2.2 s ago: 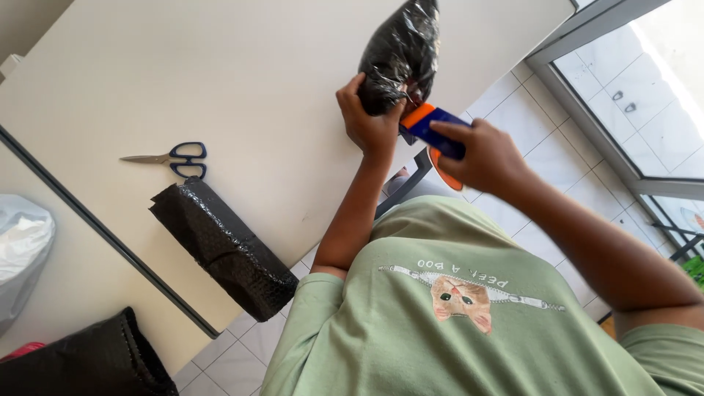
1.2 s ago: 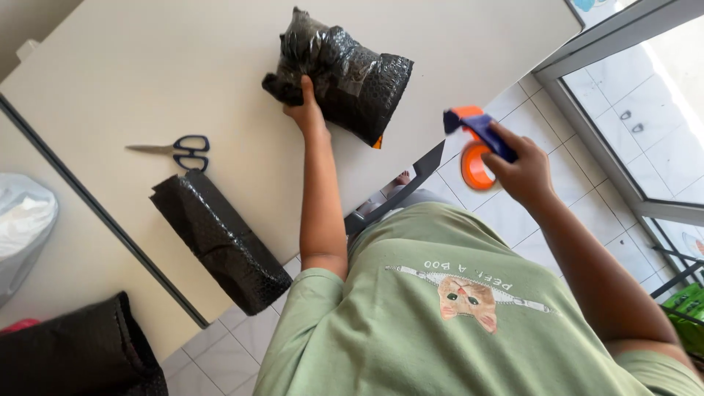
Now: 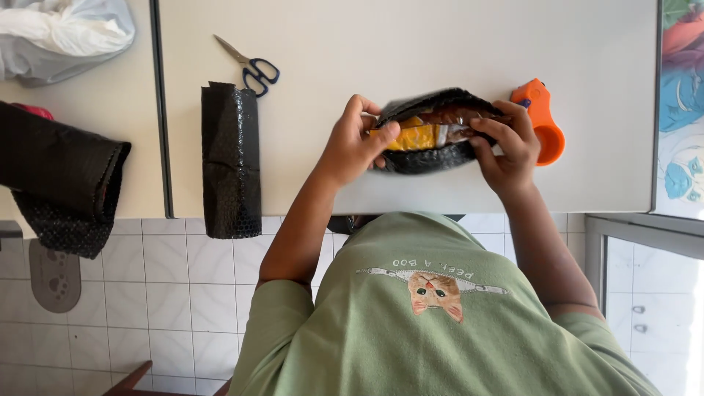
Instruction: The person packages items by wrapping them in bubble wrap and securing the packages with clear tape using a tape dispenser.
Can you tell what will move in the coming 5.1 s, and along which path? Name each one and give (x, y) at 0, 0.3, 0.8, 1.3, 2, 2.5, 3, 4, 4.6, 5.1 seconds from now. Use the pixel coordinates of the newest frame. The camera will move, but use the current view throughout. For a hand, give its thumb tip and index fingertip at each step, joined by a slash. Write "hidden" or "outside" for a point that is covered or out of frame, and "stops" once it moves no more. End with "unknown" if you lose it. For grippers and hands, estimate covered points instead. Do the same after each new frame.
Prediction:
black bubble-wrapped package: (433, 132) (417, 158) (412, 165) (422, 168) (435, 167) (424, 166) (419, 171) (425, 167) (425, 176) (429, 168)
left hand: (397, 126)/(381, 117) (390, 157)/(385, 139) (389, 143)/(392, 138) (414, 147)/(414, 149) (422, 190)/(416, 158) (425, 168)/(417, 104) (426, 162)/(421, 139) (436, 187)/(418, 150) (431, 168)/(417, 167) (427, 187)/(421, 167)
right hand: (471, 134)/(478, 121) (465, 140)/(458, 133) (401, 166)/(400, 145) (420, 169)/(423, 157) (458, 169)/(471, 172) (433, 176)/(438, 118) (434, 158)/(429, 135) (428, 164)/(439, 122) (436, 166)/(435, 157) (504, 125)/(497, 126)

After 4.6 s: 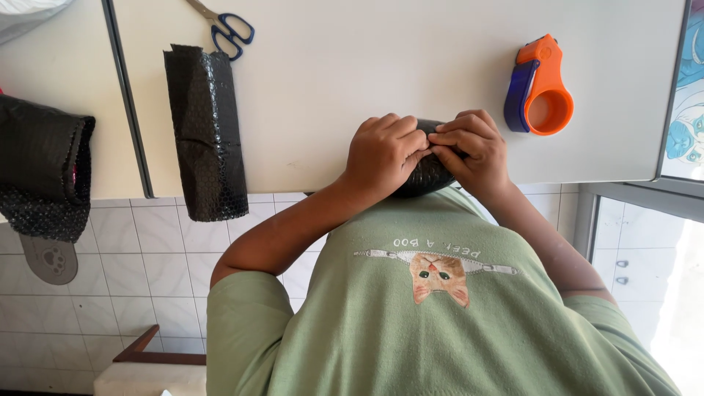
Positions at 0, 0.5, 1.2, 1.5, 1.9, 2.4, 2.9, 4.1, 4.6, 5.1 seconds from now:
black bubble-wrapped package: (424, 160) (428, 152) (429, 152) (424, 159) (420, 155) (419, 158) (414, 159) (394, 118) (402, 112) (396, 118)
left hand: (430, 151)/(415, 150) (426, 173)/(419, 151) (424, 154)/(412, 151) (424, 165)/(420, 146) (447, 167)/(429, 140) (440, 144)/(423, 145) (435, 138)/(428, 130) (418, 137)/(404, 123) (436, 114)/(436, 104) (430, 125)/(414, 117)
right hand: (436, 147)/(435, 137) (513, 99)/(504, 100) (454, 167)/(488, 130) (442, 173)/(455, 152) (453, 149)/(459, 152) (451, 132)/(450, 125) (449, 125)/(445, 129) (426, 135)/(429, 149) (444, 118)/(459, 103) (488, 122)/(499, 113)

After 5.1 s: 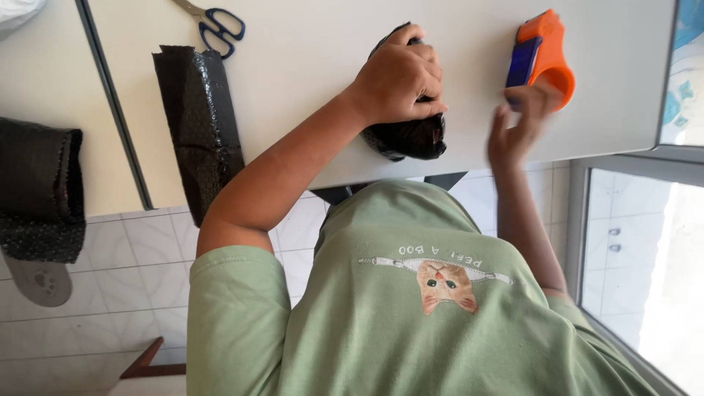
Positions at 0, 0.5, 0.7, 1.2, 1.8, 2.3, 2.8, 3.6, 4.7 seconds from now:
black bubble-wrapped package: (407, 106) (417, 108) (413, 104) (411, 99) (405, 124) (403, 126) (400, 132) (379, 112) (378, 126)
left hand: (443, 111)/(425, 104) (455, 99)/(443, 79) (415, 97)/(390, 67) (416, 97)/(379, 40) (407, 117)/(389, 66) (403, 96)/(391, 70) (396, 90)/(392, 92) (386, 136)/(363, 97) (397, 118)/(373, 94)
right hand: (498, 103)/(508, 93) (458, 132)/(457, 85) (441, 123)/(441, 75) (418, 93)/(424, 53) (416, 93)/(415, 76) (425, 83)/(408, 64) (415, 100)/(415, 88) (394, 89)/(392, 84) (402, 81)/(403, 85)

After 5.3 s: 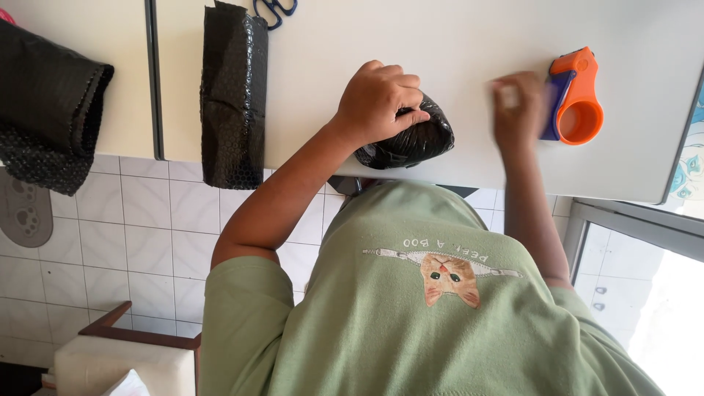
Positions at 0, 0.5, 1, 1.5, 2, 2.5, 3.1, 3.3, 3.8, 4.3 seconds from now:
black bubble-wrapped package: (409, 130) (403, 135) (383, 147) (386, 139) (387, 138) (398, 143) (375, 128) (356, 136) (313, 133) (310, 107)
orange and blue tape dispenser: (572, 98) (576, 81) (453, 147) (480, 120) (497, 116) (548, 72) (452, 107) (418, 125) (372, 120) (456, 43)
left hand: (427, 118)/(404, 113) (430, 118)/(405, 112) (436, 125)/(412, 118) (436, 114)/(418, 110) (435, 118)/(417, 115) (435, 126)/(414, 122) (409, 134)/(350, 94) (383, 131)/(356, 86) (341, 105)/(344, 90) (316, 78)/(314, 65)
right hand: (494, 91)/(498, 92) (584, 113)/(597, 82) (492, 153)/(455, 142) (519, 129)/(480, 122) (552, 131)/(492, 131) (653, 65)/(645, 28) (464, 132)/(433, 117) (434, 147)/(399, 127) (395, 146)/(352, 126) (447, 78)/(443, 56)

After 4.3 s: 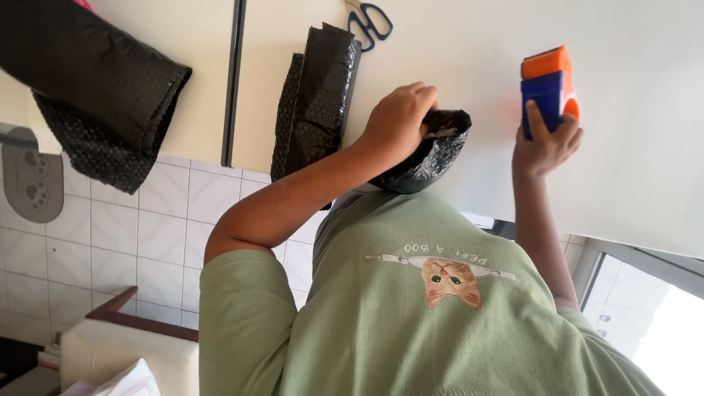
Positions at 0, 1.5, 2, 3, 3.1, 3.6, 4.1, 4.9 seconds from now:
black bubble-wrapped package: (420, 152) (415, 149) (429, 170) (423, 168) stops
orange and blue tape dispenser: (548, 93) (527, 101) (531, 97) (511, 136) (506, 135) (534, 167) (529, 112) (524, 117)
left hand: (423, 121)/(428, 111) (438, 137)/(437, 117) (442, 157)/(435, 149) (446, 102)/(471, 98) (456, 102)/(468, 96) (460, 127)/(472, 125) (470, 69)/(480, 76) (487, 73)/(500, 62)
right hand: (529, 123)/(532, 104) (450, 120)/(458, 90) (502, 128)/(523, 108) (515, 149)/(552, 133) (518, 151)/(522, 138) (542, 199)/(537, 182) (541, 147)/(541, 134) (529, 162)/(528, 147)

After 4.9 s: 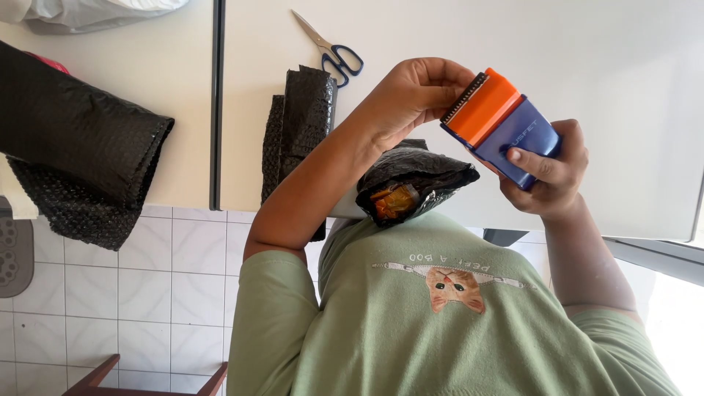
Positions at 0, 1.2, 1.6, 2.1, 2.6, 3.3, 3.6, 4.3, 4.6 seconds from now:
black bubble-wrapped package: (411, 183) (411, 183) (411, 183) (411, 183) (420, 172) (408, 164) (406, 166) (409, 173) (412, 169)
orange and blue tape dispenser: (502, 126) (531, 63) (530, 115) (523, 115) stops
strip of clear tape: hidden (514, 97) (490, 127) (513, 150) (515, 151) (480, 90) (433, 83) (441, 158) (434, 143)
left hand: (464, 91)/(473, 81) (511, 112)/(517, 98) (475, 125)/(484, 115) (505, 159)/(517, 145) (443, 244)/(431, 178) (424, 159)/(414, 154) (424, 151)/(414, 154) (429, 158)/(416, 165) (429, 157)/(416, 167)
right hand: (513, 167)/(511, 152) (520, 105)/(516, 74) (497, 152)/(513, 125) (506, 170)/(495, 143) (471, 215)/(513, 144) (434, 141)/(477, 99) (434, 134)/(444, 93) (455, 152)/(450, 147) (442, 145)/(444, 130)

